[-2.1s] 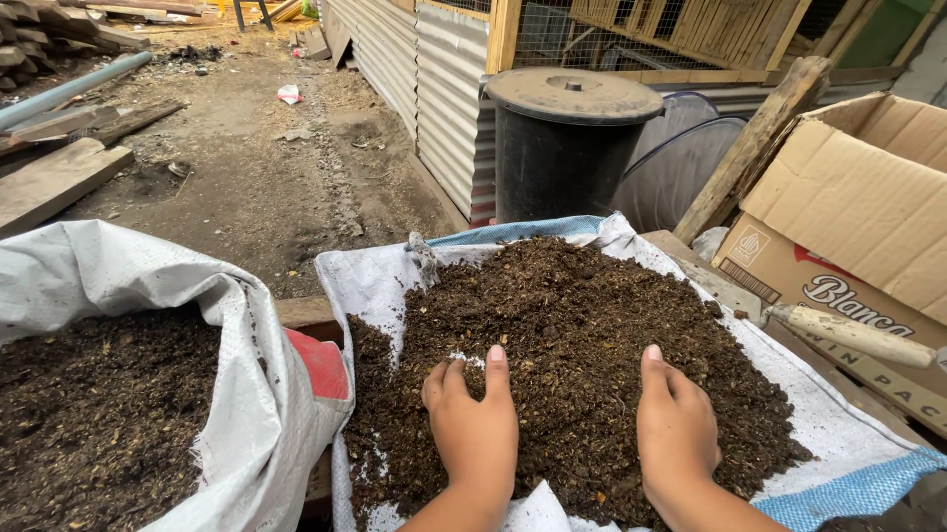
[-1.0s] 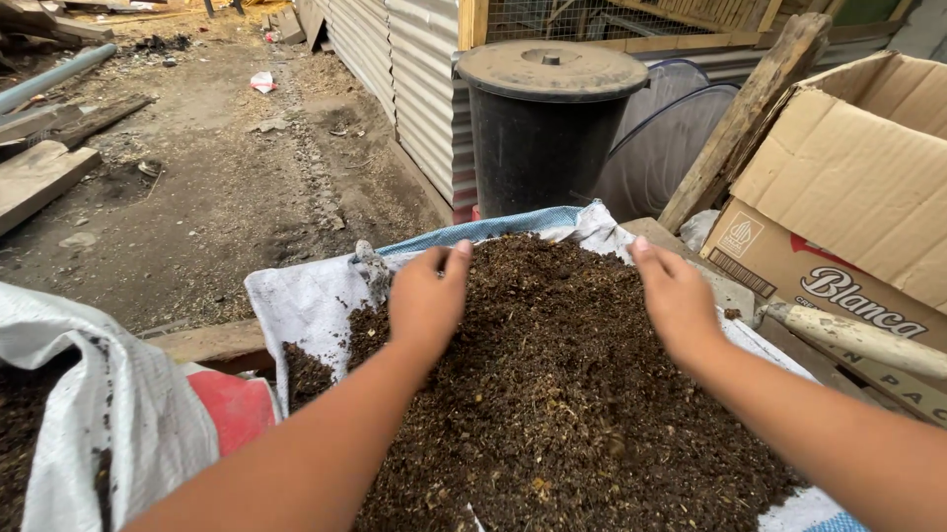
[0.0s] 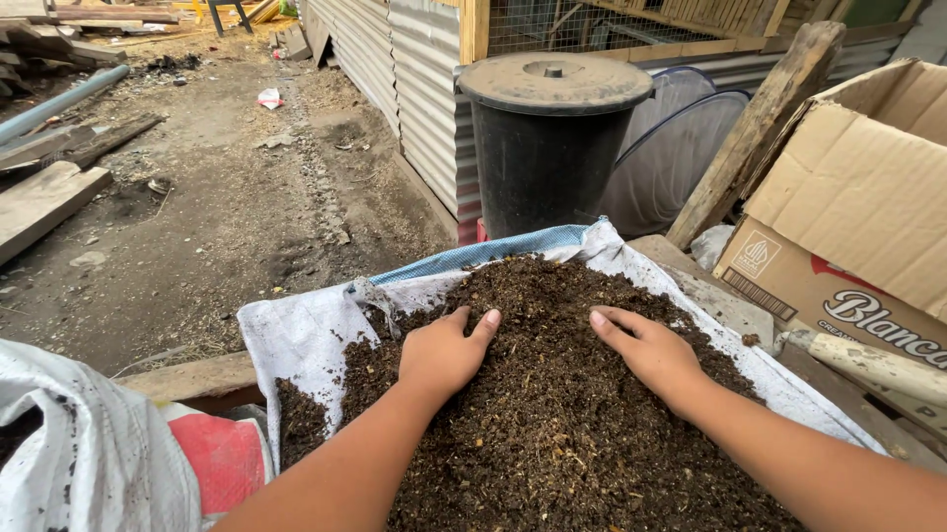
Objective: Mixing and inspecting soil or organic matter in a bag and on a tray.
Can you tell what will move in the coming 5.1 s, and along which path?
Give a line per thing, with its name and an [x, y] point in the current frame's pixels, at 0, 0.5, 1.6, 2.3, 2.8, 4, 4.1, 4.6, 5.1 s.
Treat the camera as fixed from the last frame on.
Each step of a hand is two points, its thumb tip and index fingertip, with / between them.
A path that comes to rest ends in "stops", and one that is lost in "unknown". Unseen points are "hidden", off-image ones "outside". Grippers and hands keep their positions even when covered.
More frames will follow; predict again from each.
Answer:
left hand: [494, 313]/[462, 306] [506, 318]/[487, 317] [485, 296]/[469, 298] [523, 312]/[510, 320] [468, 271]/[477, 297] [511, 282]/[502, 295] [513, 282]/[506, 295] [543, 330]/[532, 305] [519, 365]/[519, 319]
right hand: [592, 320]/[596, 312] [581, 314]/[569, 320] [589, 305]/[592, 308] [571, 292]/[550, 310] [532, 284]/[515, 321] [546, 279]/[554, 287] [546, 279]/[552, 287] [553, 300]/[540, 303] [559, 337]/[561, 306]

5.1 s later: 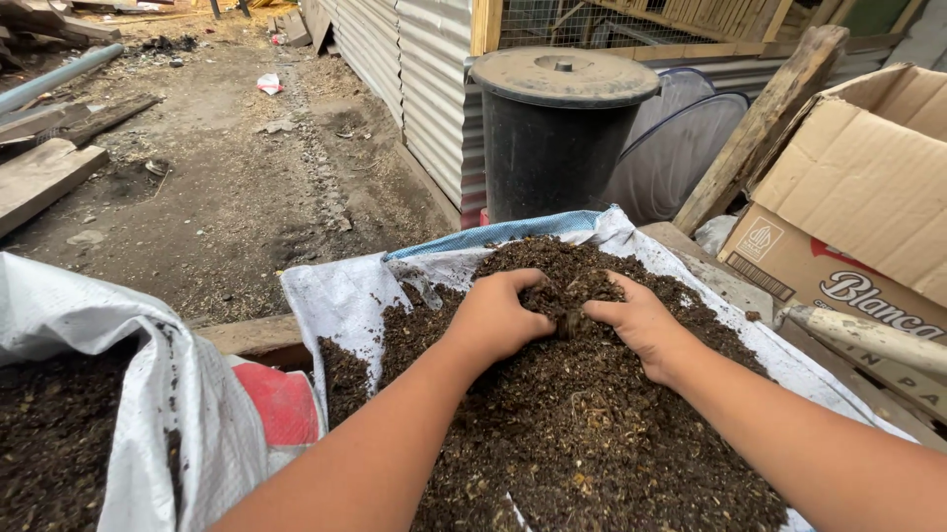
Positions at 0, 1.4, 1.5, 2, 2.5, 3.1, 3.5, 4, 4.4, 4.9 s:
handful of dark soil: hidden hidden hidden [553, 355] [557, 337] [549, 301] [538, 281] [492, 276] [453, 271] [335, 265]
left hand: [551, 327]/[549, 288] [454, 311]/[427, 314] [462, 322]/[433, 320] [489, 315]/[480, 312] [503, 292]/[520, 287] [483, 265]/[513, 257] [468, 243]/[503, 234] [407, 242]/[457, 229] [351, 236]/[406, 217] [203, 222]/[278, 197]
right hand: [584, 305]/[584, 279] [677, 317]/[648, 322] [665, 325]/[633, 328] [636, 313]/[595, 319] [616, 288]/[573, 297] [598, 260]/[557, 264] [585, 236]/[549, 233] [546, 228]/[507, 230] [505, 217]/[471, 219] [385, 197]/[342, 199]

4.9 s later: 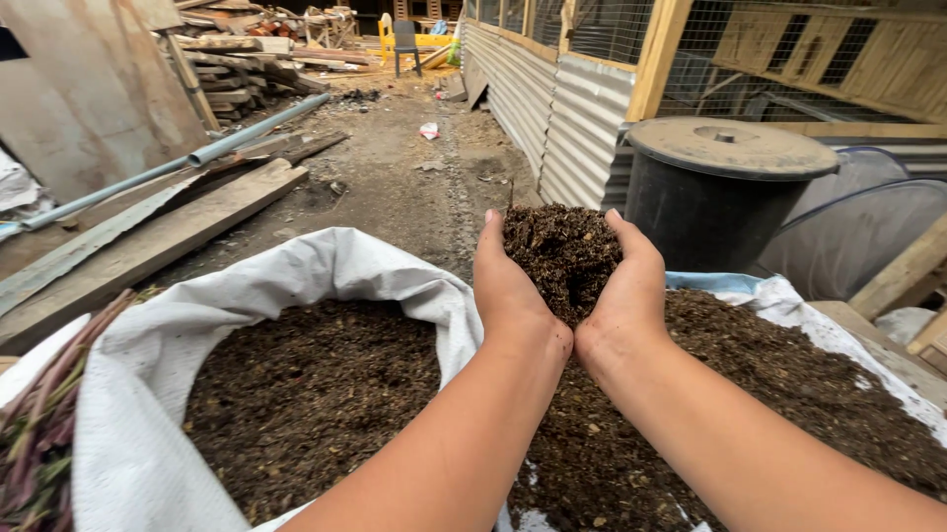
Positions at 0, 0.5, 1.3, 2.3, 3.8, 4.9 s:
handful of dark soil: [562, 256] [453, 241] [326, 286] [311, 294] [282, 357] hidden
left hand: [489, 214]/[531, 204] [372, 202]/[419, 185] [284, 234]/[303, 243] [283, 281]/[280, 283] [303, 320]/[286, 320] [267, 451]/[263, 412]
right hand: [613, 211]/[577, 210] [496, 192]/[458, 188] [322, 242]/[297, 253] [338, 279]/[317, 279] [312, 429]/[287, 369] [334, 476]/[307, 453]

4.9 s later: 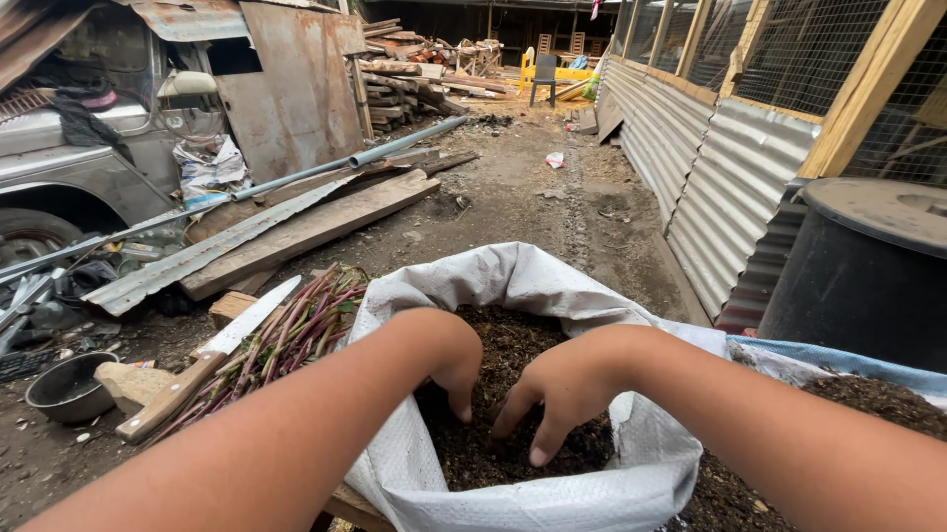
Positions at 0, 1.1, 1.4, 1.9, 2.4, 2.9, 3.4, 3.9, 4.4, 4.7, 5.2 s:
left hand: [459, 427]/[449, 391] [520, 332]/[517, 318] [527, 315]/[514, 298] [535, 313]/[517, 288] [535, 306]/[542, 292] [590, 284]/[588, 281] [801, 349]/[759, 328] [900, 427]/[816, 401] outside/[892, 449] outside/[860, 465] outside/[873, 483]
right hand: [541, 467]/[501, 438] [540, 402]/[529, 388] [535, 390]/[529, 380] [549, 355]/[545, 343] [597, 307]/[595, 300] [674, 313]/[676, 308] [787, 360]/[784, 348] [881, 416]/[876, 406] [906, 444]/[900, 419] [941, 428]/[910, 425] [924, 441]/[883, 447]

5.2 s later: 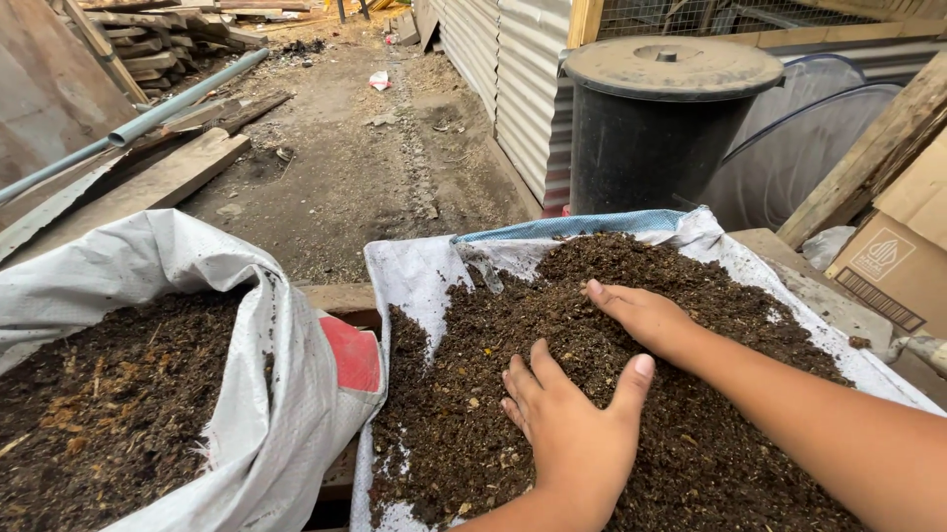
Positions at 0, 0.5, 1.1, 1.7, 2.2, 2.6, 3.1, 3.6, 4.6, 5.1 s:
handful of dark soil: [580, 343] [591, 328] [595, 309] [617, 299] [616, 271] [588, 247] [520, 208] [351, 175] [142, 267] [95, 265]
left hand: [648, 366]/[534, 343] [622, 336]/[543, 327] [619, 302]/[561, 295] [620, 272]/[601, 269] [587, 231]/[594, 233] [545, 195]/[561, 194] [464, 149]/[495, 143] [264, 109]/[316, 101] [68, 230]/[90, 234] [39, 229]/outside
right hand: [591, 286]/[585, 297] [610, 281]/[590, 299] [626, 276]/[602, 287] [639, 274]/[611, 274] [629, 230]/[607, 238] [604, 194]/[581, 202] [535, 148]/[511, 160] [355, 107]/[331, 123] [103, 229]/[107, 235] [62, 246]/[71, 258]

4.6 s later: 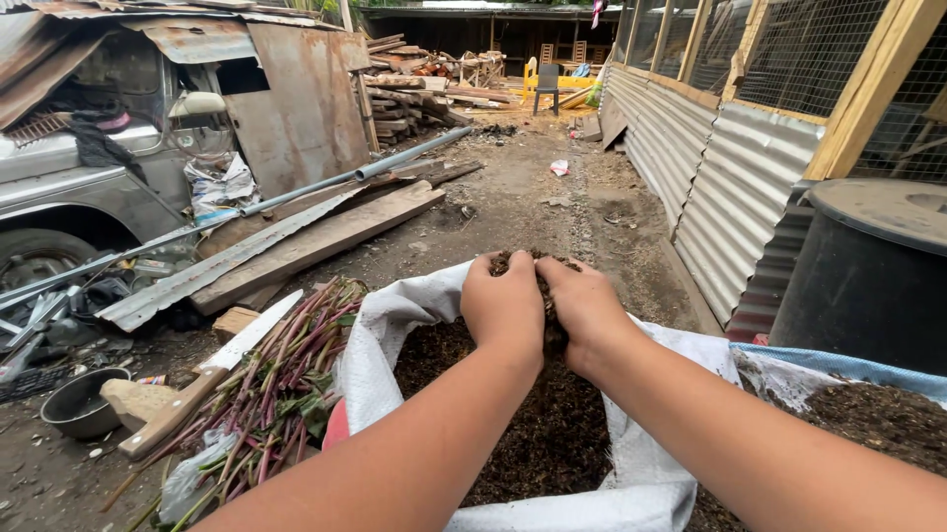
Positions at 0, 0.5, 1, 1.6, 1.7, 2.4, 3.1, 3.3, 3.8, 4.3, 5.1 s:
handful of dark soil: [545, 291] [512, 281] [502, 281] [515, 305] [518, 303] [511, 304] [495, 314] hidden hidden hidden hidden
left hand: [519, 254]/[510, 258] [498, 248]/[453, 227] [487, 285]/[483, 260] [489, 293]/[488, 268] [501, 298]/[500, 273] [501, 293]/[506, 290] [491, 301]/[497, 301] [496, 309]/[491, 307] [503, 369]/[468, 341] [514, 519]/[571, 458] [424, 509]/[395, 463]
right hand: [537, 258]/[529, 262] [506, 263]/[499, 272] [504, 291]/[501, 274] [514, 280]/[507, 272] [522, 282]/[516, 268] [524, 281]/[520, 284] [500, 332]/[489, 316] [493, 387]/[485, 329] [548, 373]/[529, 342] [574, 352]/[532, 338] [576, 378]/[538, 337]

